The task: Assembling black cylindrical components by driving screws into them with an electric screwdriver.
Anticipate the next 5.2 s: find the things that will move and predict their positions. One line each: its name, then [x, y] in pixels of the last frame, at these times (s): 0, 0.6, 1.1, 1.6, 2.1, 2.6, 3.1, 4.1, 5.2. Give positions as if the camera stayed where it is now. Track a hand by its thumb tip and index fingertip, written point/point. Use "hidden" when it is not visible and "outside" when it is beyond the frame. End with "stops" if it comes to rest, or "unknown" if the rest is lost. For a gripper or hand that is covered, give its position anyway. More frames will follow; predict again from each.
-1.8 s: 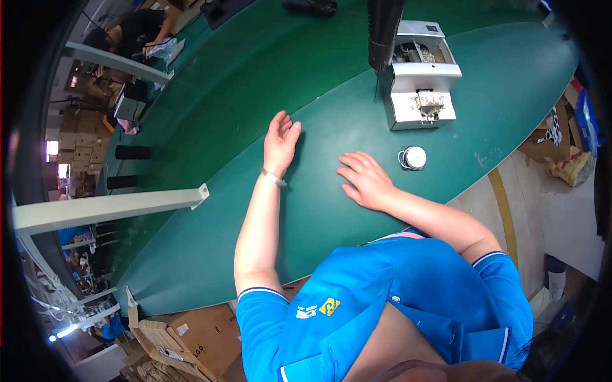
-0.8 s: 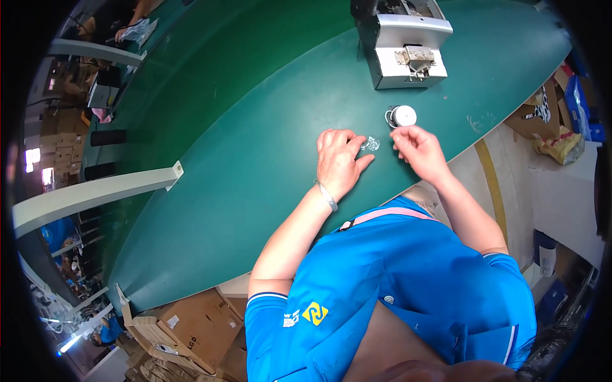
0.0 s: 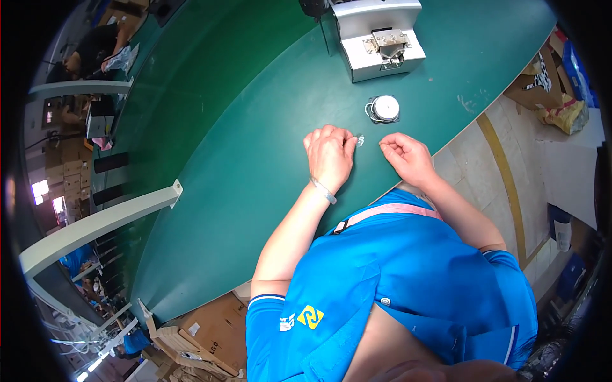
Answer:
black cylindrical housing: [111, 162] [111, 162] [111, 162] [111, 162] [111, 162] [111, 162] [111, 162] [118, 146] [133, 127]
small clear plastic scrap: [360, 141] [445, 115] [493, 103] [489, 90] [494, 93] [500, 96] stops
left hand: [354, 142]/[348, 141] [376, 157]/[373, 147] [375, 168]/[376, 156] [379, 167]/[381, 159] [385, 162]/[386, 160] [340, 146]/[340, 139] [191, 123]/[181, 122] [130, 136]/[129, 150] [159, 111]/[161, 113]
right hand: [386, 150]/[385, 147] [395, 152]/[395, 150] [497, 106]/[492, 109] [493, 92]/[489, 101] [502, 88]/[495, 93] [345, 137]/[346, 134] [282, 126]/[272, 102] [284, 137]/[278, 109] [282, 134]/[272, 108]

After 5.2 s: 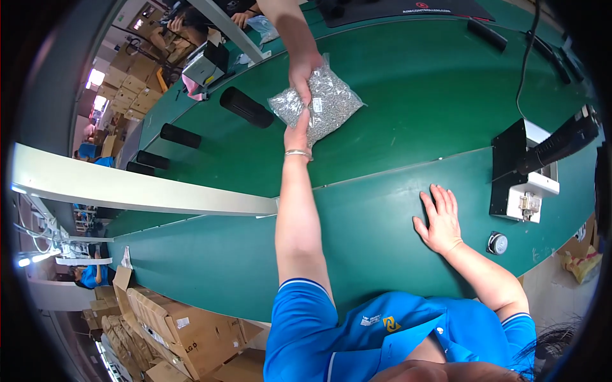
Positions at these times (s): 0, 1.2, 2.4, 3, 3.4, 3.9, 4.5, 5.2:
clear bag of screws: [318, 103] [381, 270] [433, 272] [430, 266] [428, 264] [427, 265] [482, 286] [540, 289]
left hand: [304, 113]/[298, 113] [366, 276]/[365, 262] [407, 268]/[408, 252] [403, 259]/[403, 249] [403, 247]/[397, 235] [407, 245]/[400, 231] [471, 265]/[471, 248] [530, 279]/[536, 258]
right hand: [419, 220]/[426, 194] [407, 242]/[406, 236] [456, 258]/[453, 247] [454, 254]/[449, 248] [455, 254]/[449, 249] [455, 251]/[448, 245] [497, 268]/[488, 257] [531, 286]/[528, 270]

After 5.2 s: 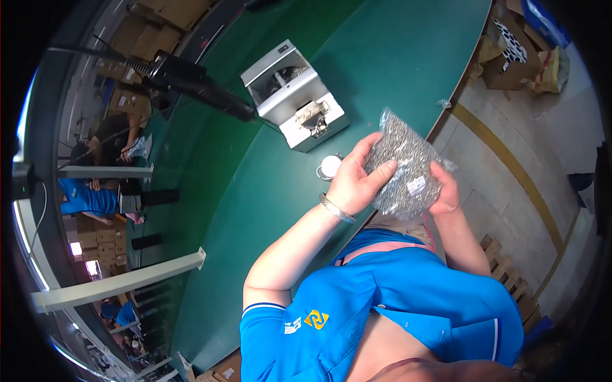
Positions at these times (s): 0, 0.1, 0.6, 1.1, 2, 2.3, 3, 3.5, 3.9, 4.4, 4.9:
black electric screwdriver: [196, 84] [196, 84] [196, 84] [196, 84] [196, 84] [196, 84] [196, 84] [196, 84] [196, 84] [210, 117] [212, 163]
black cylindrical housing: [161, 198] [161, 198] [161, 198] [161, 198] [161, 198] [161, 198] [163, 183] [165, 180] [226, 225] [248, 229] [274, 238]
clear bag of screws: [404, 167] [406, 139] [367, 63] [358, 56] [353, 56] [358, 61] stops
left hand: [387, 168]/[378, 142] [388, 163]/[377, 132] [338, 213]/[337, 194] [330, 215]/[330, 199] [318, 227]/[318, 212] [309, 222]/[306, 208] [180, 177]/[169, 191] [186, 173]/[179, 179] [259, 219]/[247, 210] [282, 227]/[264, 219] [295, 226]/[267, 216]
right hand: [430, 164]/[411, 153] [437, 138]/[418, 126] [389, 48]/[383, 50] [379, 42]/[381, 45] [374, 51]/[384, 36] [391, 56]/[393, 44] [288, 219]/[274, 199] [289, 218]/[274, 200] [269, 138]/[263, 106] [192, 120]/[194, 94] [210, 174]/[196, 136]

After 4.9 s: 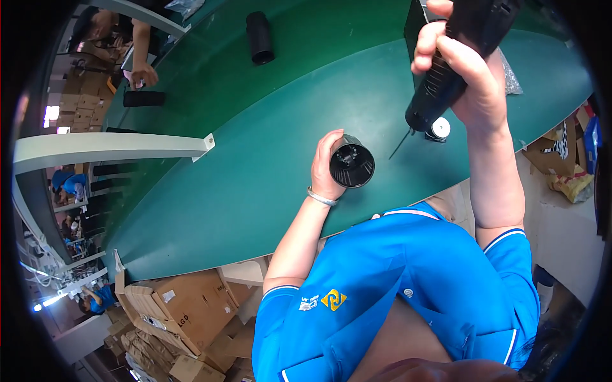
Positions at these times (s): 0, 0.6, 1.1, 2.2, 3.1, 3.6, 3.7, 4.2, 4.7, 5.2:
black electric screwdriver: [464, 48] [499, 75] [510, 73] [519, 45] [527, 48] [539, 53] [527, 53] [503, 52] [492, 50] [489, 47]
black cylindrical housing: [351, 163] [357, 154] [356, 152] [359, 145] [364, 148] [370, 140] [373, 139] [375, 139] [372, 139] [365, 136]
right hand: [432, 49]/[426, 3] [505, 79]/[468, 22] [485, 85]/[469, 35] [519, 15]/[515, 5] unknown

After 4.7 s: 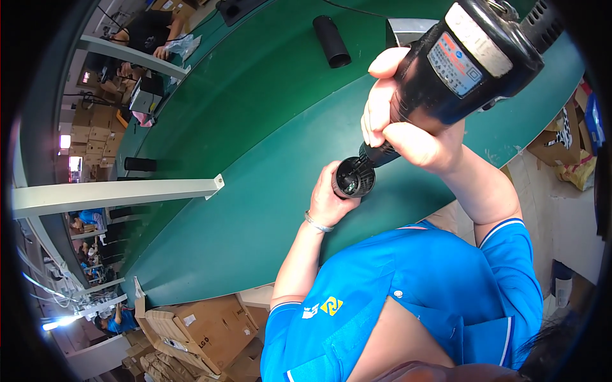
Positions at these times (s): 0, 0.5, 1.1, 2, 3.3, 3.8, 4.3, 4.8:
black electric screwdriver: [443, 84] [437, 83] [540, 61] [544, 121] [455, 91] [443, 93] [416, 69] [540, 62]
black cylindrical housing: [353, 179] [348, 174] [335, 173] [349, 183] [350, 184] [350, 183] [341, 175] [322, 162]
left hand: [356, 194]/[342, 163] [354, 194]/[340, 163] [349, 190]/[341, 169] [356, 188]/[329, 165] [354, 188]/[334, 168] [355, 187]/[334, 167] [354, 185]/[328, 162] [339, 176]/[311, 153]
right hand: [386, 131]/[369, 68] [376, 136]/[365, 87] [527, 40]/[521, 15] unknown

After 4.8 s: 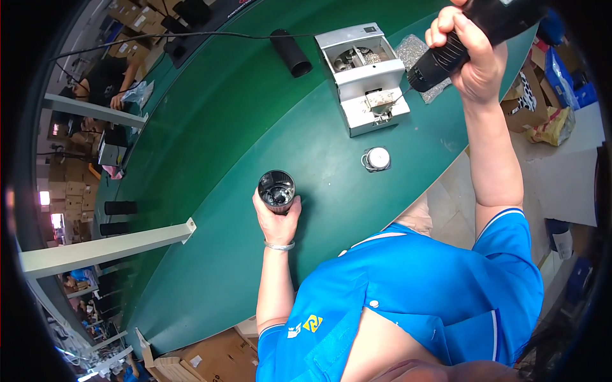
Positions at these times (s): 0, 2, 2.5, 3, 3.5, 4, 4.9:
black electric screwdriver: [471, 36] [340, 118] [347, 118] [489, 47] [448, 34] [471, 87] [394, 106]
black cylindrical housing: [277, 191] [312, 205] [309, 201] [276, 195] [289, 193] [306, 211] [316, 201]
left hand: [297, 201]/[265, 185] [313, 204]/[291, 189] [316, 203]/[288, 190] [304, 202]/[270, 188] [306, 205]/[272, 188] [313, 204]/[284, 189] [323, 201]/[295, 189]
right hand: [449, 24]/outside [312, 191]/[278, 107] [305, 187]/[278, 129] [508, 15]/outside [427, 18]/outside [514, 56]/[484, 18] [352, 170]/[314, 81]

